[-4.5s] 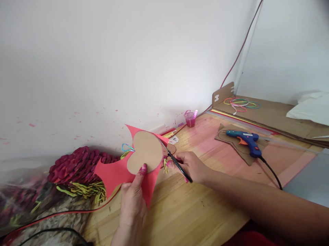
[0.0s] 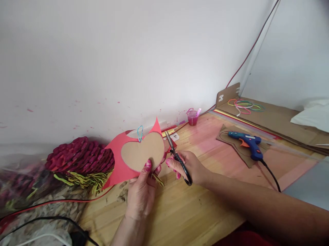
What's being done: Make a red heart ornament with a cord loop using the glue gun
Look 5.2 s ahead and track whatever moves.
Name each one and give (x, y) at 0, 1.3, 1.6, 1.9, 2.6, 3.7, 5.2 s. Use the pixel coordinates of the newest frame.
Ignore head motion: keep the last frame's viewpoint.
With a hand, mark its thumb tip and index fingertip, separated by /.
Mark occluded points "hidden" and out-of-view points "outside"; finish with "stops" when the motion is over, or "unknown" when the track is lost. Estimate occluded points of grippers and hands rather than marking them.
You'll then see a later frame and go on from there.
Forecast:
cardboard heart with red paper backing and blue cord loop: (143, 153) (147, 154) (146, 153) (144, 153) (145, 152) (138, 151) (136, 152)
left hand: (149, 161)/(146, 158) (154, 164)/(149, 157) (152, 164)/(147, 157) (150, 162)/(147, 160) (151, 162)/(145, 154) (140, 159)/(132, 152) (135, 158)/(125, 147)
right hand: (166, 164)/(173, 167) (167, 162)/(176, 170) (165, 163)/(177, 169) (166, 163)/(178, 168) (167, 158)/(178, 166) (165, 165)/(181, 168) (168, 169)/(182, 169)

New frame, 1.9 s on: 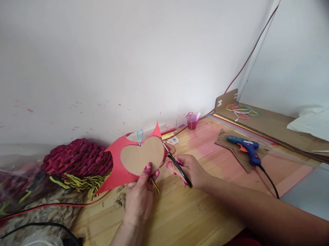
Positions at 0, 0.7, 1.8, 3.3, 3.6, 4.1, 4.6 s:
cardboard heart with red paper backing and blue cord loop: (143, 156) (145, 156) (138, 154) (135, 155) (136, 155) (136, 155) (139, 155)
left hand: (149, 165)/(146, 163) (150, 165)/(144, 158) (139, 162)/(131, 155) (134, 161)/(124, 150) (135, 161)/(127, 151) (133, 161)/(126, 151) (136, 162)/(129, 151)
right hand: (165, 167)/(178, 172) (167, 162)/(177, 170) (165, 169)/(180, 172) (167, 173)/(182, 173) stops

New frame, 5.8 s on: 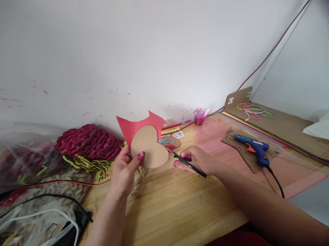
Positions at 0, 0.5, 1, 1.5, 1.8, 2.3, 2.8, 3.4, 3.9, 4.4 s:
cardboard heart with red paper backing and blue cord loop: (148, 148) (148, 147) (143, 145) (160, 151) (163, 153) (163, 148) (162, 148) (163, 148) (160, 151) (141, 145)
black-handled scissors: (182, 159) (183, 160) (183, 151) (193, 134) (191, 143) (174, 176) (171, 184) (179, 166) (184, 163) (177, 162)
left hand: (144, 152)/(139, 138) (145, 152)/(140, 138) (141, 150)/(134, 137) (157, 155)/(138, 138) (161, 159)/(163, 156) (164, 166)/(164, 160) (164, 165)/(166, 158) (161, 162)/(165, 159) (157, 157)/(157, 156) (136, 148)/(133, 150)
right hand: (173, 165)/(191, 166) (175, 167)/(191, 166) (174, 155)/(185, 161) (179, 144)/(183, 144) (175, 155)/(177, 151) (166, 185)/(170, 174) (172, 182)/(172, 176) (168, 179)/(177, 174) (169, 175)/(174, 169) (168, 171)/(179, 177)

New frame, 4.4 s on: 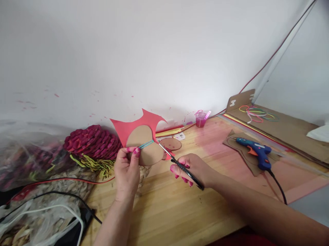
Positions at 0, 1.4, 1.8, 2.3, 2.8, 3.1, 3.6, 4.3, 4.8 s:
cardboard heart with red paper backing and blue cord loop: (144, 146) (150, 150) (149, 149) (151, 149) (154, 149) (154, 150) (154, 150) (152, 150) (149, 149)
black-handled scissors: (178, 163) (179, 164) (179, 162) (177, 161) (178, 161) (178, 161) (177, 162) (183, 151) (181, 156)
left hand: (138, 149)/(136, 150) (144, 150)/(141, 151) (144, 150)/(139, 151) (147, 151)/(142, 153) (149, 152)/(144, 154) (149, 152)/(145, 154) (148, 151)/(144, 153) (149, 151)/(135, 142) (144, 151)/(139, 145)
right hand: (169, 172)/(179, 178) (169, 167)/(177, 181) (171, 166)/(176, 182) (170, 166)/(176, 182) (170, 167)/(176, 182) (168, 167)/(177, 181) (168, 170)/(177, 180) (173, 158)/(182, 164) (173, 162)/(179, 170)

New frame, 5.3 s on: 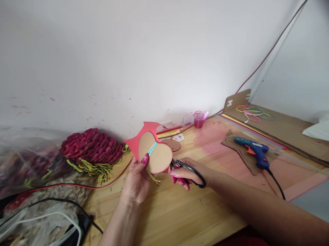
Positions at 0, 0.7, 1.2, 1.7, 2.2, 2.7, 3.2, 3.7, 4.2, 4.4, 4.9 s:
cardboard heart with red paper backing and blue cord loop: (154, 153) (165, 159) (166, 159) (166, 159) (165, 158) (165, 158) (165, 158) stops
black-handled scissors: (181, 165) (191, 168) (190, 169) (190, 168) (190, 170) (190, 170) stops
left hand: (148, 157)/(145, 147) (162, 163)/(156, 152) (164, 162)/(158, 153) (164, 163)/(158, 153) (164, 161)/(158, 152) (162, 162)/(157, 153) (162, 163)/(155, 153) (164, 162)/(157, 154) stops
right hand: (168, 174)/(175, 182) (173, 174)/(180, 177) (172, 174)/(181, 177) (174, 173)/(181, 175) (173, 172)/(182, 174) (171, 176)/(180, 173) (171, 176)/(172, 173) (172, 175)/(179, 174) (172, 173)/(181, 174) (172, 173)/(177, 172) (173, 172)/(174, 172)

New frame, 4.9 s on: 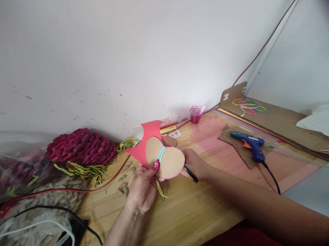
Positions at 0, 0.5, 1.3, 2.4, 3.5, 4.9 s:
black-handled scissors: (188, 171) (189, 172) (188, 172) (188, 174) hidden (181, 152)
left hand: (161, 161)/(155, 153) (161, 162)/(154, 152) (161, 162)/(155, 152) (160, 162)/(153, 150) (157, 160)/(150, 148) (159, 160)/(149, 147)
right hand: (170, 172)/(171, 170) (169, 174)/(168, 168) (170, 172)/(182, 170) (173, 169)/(180, 170) unknown

